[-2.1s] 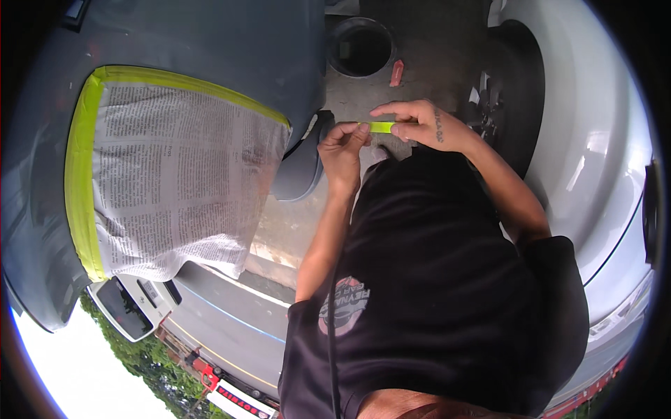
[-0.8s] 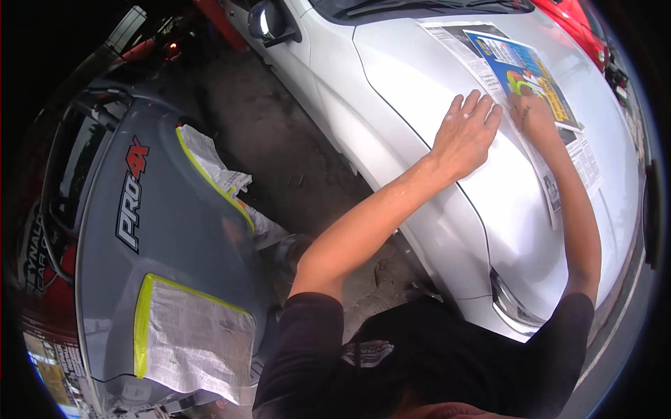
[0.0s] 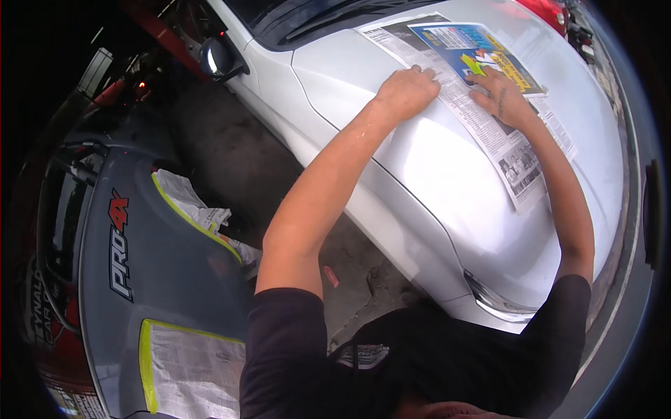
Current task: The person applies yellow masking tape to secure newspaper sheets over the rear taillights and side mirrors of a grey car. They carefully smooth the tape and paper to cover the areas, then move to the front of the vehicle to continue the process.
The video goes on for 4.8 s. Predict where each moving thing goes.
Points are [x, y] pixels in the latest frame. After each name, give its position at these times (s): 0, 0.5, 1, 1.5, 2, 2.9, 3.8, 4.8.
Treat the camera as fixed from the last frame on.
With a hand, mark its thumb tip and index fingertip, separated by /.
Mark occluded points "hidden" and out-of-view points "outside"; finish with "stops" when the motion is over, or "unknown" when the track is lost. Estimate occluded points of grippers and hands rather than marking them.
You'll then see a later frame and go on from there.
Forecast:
yellow masking tape roll: [484, 73] [501, 61] [506, 60] [513, 65] [488, 65] [297, 311] hidden [308, 257]
newspaper sheet with NEWS and SPORTS pages: [477, 115] [475, 101] [478, 97] [446, 116] [342, 260] [314, 337] [302, 302] [300, 336]
short strip of yellow tape: [471, 64] [492, 54] [497, 53] [505, 59] [474, 56] [292, 324] [279, 247] [289, 259]
left hand: [421, 94]/[425, 89] [437, 88]/[437, 88] [451, 97]/[452, 97] [418, 132]/[420, 122] [320, 303]/[326, 295] [321, 366]/[320, 363] [335, 369]/[313, 359] [298, 379]/[282, 370]
right hand: [478, 93]/[474, 78] [493, 74]/[487, 66] [505, 72]/[499, 62] [510, 79]/[505, 70] [476, 87]/[473, 70] [326, 329]/[304, 327] [293, 248]/[286, 248] [295, 260]/[297, 263]

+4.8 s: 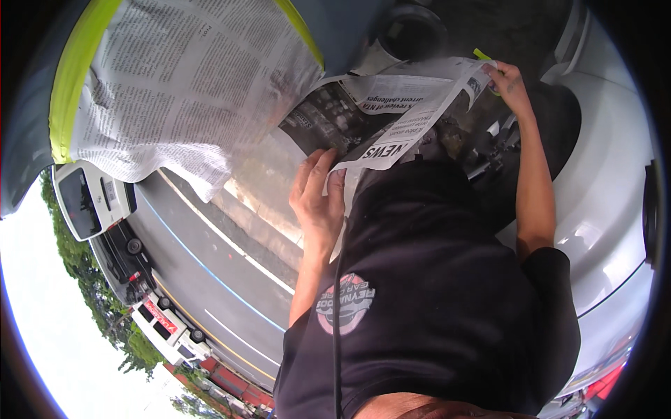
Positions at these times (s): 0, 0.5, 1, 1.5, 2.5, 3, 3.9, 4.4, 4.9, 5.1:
yellow masking tape roll: [494, 86] [490, 78] [494, 72] [481, 72] hidden hidden hidden hidden hidden hidden
newspaper sheet with NEWS and SPORTS pages: [383, 113] [378, 96] [394, 85] [384, 75] [370, 89] [381, 84] [322, 122] [315, 111] [316, 99] [317, 92]
short strip of yellow tape: [482, 56] [475, 49] [480, 35] hidden hidden hidden hidden hidden hidden hidden
left hand: [333, 177]/[334, 150] [312, 156]/[314, 128] [323, 129]/[319, 111] [327, 130]/[328, 116] [306, 126]/[307, 109] [292, 118]/[296, 102] [234, 138]/[231, 131] [228, 128]/[223, 122] [230, 112]/[227, 104] [232, 108]/[229, 100]
right hand: [485, 67]/[479, 67] [476, 56]/[471, 59] [482, 46]/[478, 45] [473, 51]/[470, 49] [451, 78]/[453, 81] [447, 51]/[440, 43] [402, 100]/[389, 85] [380, 122]/[379, 115] [356, 122]/[358, 120] [355, 120]/[358, 117]

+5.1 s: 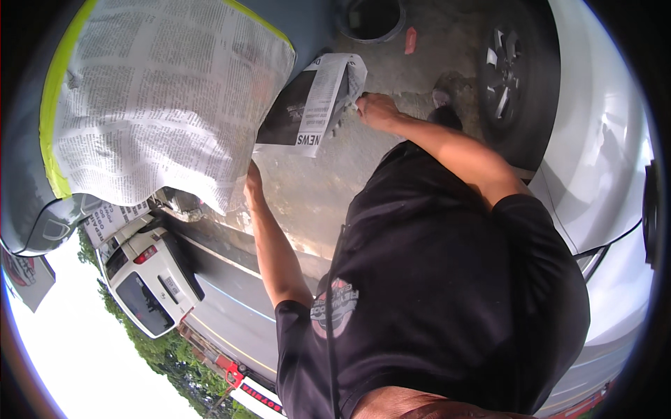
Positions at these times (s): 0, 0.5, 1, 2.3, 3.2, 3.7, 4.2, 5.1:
yellow masking tape roll: hidden hidden [366, 101] [398, 124] [373, 36] [375, 68] [389, 65] [352, 78]
short strip of yellow tape: hidden hidden hidden [375, 118] [343, 19] [352, 46] [381, 40] hidden
left hand: [242, 151]/[237, 146] [269, 168]/[264, 166] [359, 120]/[353, 111] [363, 118]/[363, 116] [288, 153]/[259, 139] [257, 170]/[233, 161] [238, 186]/[226, 177] [239, 166]/[227, 158]
right hand: [359, 111]/[362, 108] [352, 109]/[354, 108] [369, 105]/[359, 103] [388, 115]/[383, 113] [368, 53]/[357, 20] [379, 83]/[365, 46] [394, 72]/[383, 39] [344, 85]/[359, 57]

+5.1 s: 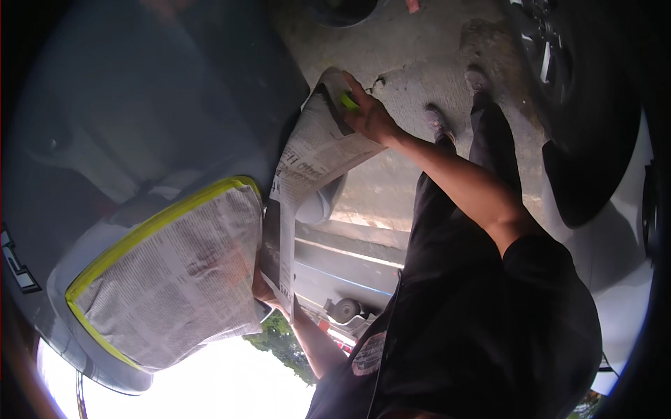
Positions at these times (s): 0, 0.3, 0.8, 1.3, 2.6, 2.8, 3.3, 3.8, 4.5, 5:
yellow masking tape roll: [350, 101] [370, 75] [385, 105] [340, 64] [365, 112] [366, 115] [363, 113] [361, 104] stops
newspaper sheet with NEWS and SPORTS pages: [304, 168] [297, 149] [259, 133] [246, 121] [254, 109] [254, 104] [240, 113] [247, 135] [244, 222] [240, 226]
short strip of yellow tape: hidden hidden hidden [353, 41] [366, 85] [358, 85] [338, 86] [319, 95] [324, 98] [319, 109]
left hand: [266, 263]/[255, 253] [252, 264]/[246, 255] [241, 264]/[248, 266] [236, 271]/[241, 276] [262, 252]/[246, 248] [278, 239]/[268, 236] [282, 241]/[262, 243] [305, 222]/[274, 240] [350, 125]/[345, 115] [335, 119]/[338, 107]
right hand: [345, 114]/[348, 69] [361, 83]/[369, 50] [372, 107]/[388, 81] [327, 70]/[344, 39] [342, 116]/[365, 90] [343, 120]/[362, 94] [341, 124]/[348, 96] [343, 120]/[338, 97] [338, 117]/[336, 101] [343, 118]/[333, 104]

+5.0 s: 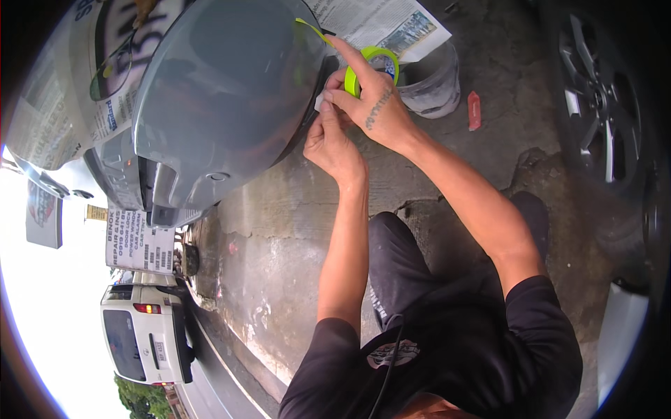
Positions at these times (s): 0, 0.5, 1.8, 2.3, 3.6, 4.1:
yellow masking tape roll: [372, 71] [373, 125] [359, 134] [367, 126] [350, 135] [364, 136]
newspaper sheet with NEWS and SPORTS pages: [115, 58] [117, 41] [112, 58] [113, 52] [107, 61] [105, 63]
short strip of yellow tape: [311, 28] [342, 96] [338, 115] [343, 106] [316, 99] [313, 94]
left hand: [324, 104]/[339, 100] [324, 105]/[338, 103] [322, 109]/[345, 115] [327, 116]/[332, 108] [317, 111]/[334, 112] [318, 98]/[335, 99]
right hand: [335, 94]/[333, 39] [355, 102]/[345, 106] [344, 100]/[339, 110] [339, 102]/[337, 111] [327, 92]/[332, 112] [325, 92]/[333, 115]

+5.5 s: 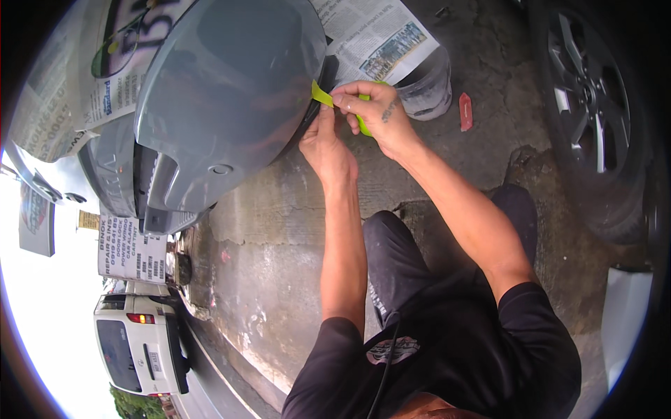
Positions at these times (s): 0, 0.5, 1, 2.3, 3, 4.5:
yellow masking tape roll: [365, 115] [377, 80] [373, 81] [434, 142] [412, 146] [445, 111]
newspaper sheet with NEWS and SPORTS pages: [113, 47] [110, 48] [108, 47] outside stops
left hand: [325, 103]/[336, 98] [325, 102]/[335, 94] [322, 106]/[335, 96] [429, 164]/[417, 147] [428, 174]/[420, 163] unknown
right hand: [337, 99]/[332, 99] [331, 92]/[330, 90] [328, 94]/[330, 92] [459, 147]/[451, 110] [447, 147]/[451, 140] [444, 106]/[436, 100]

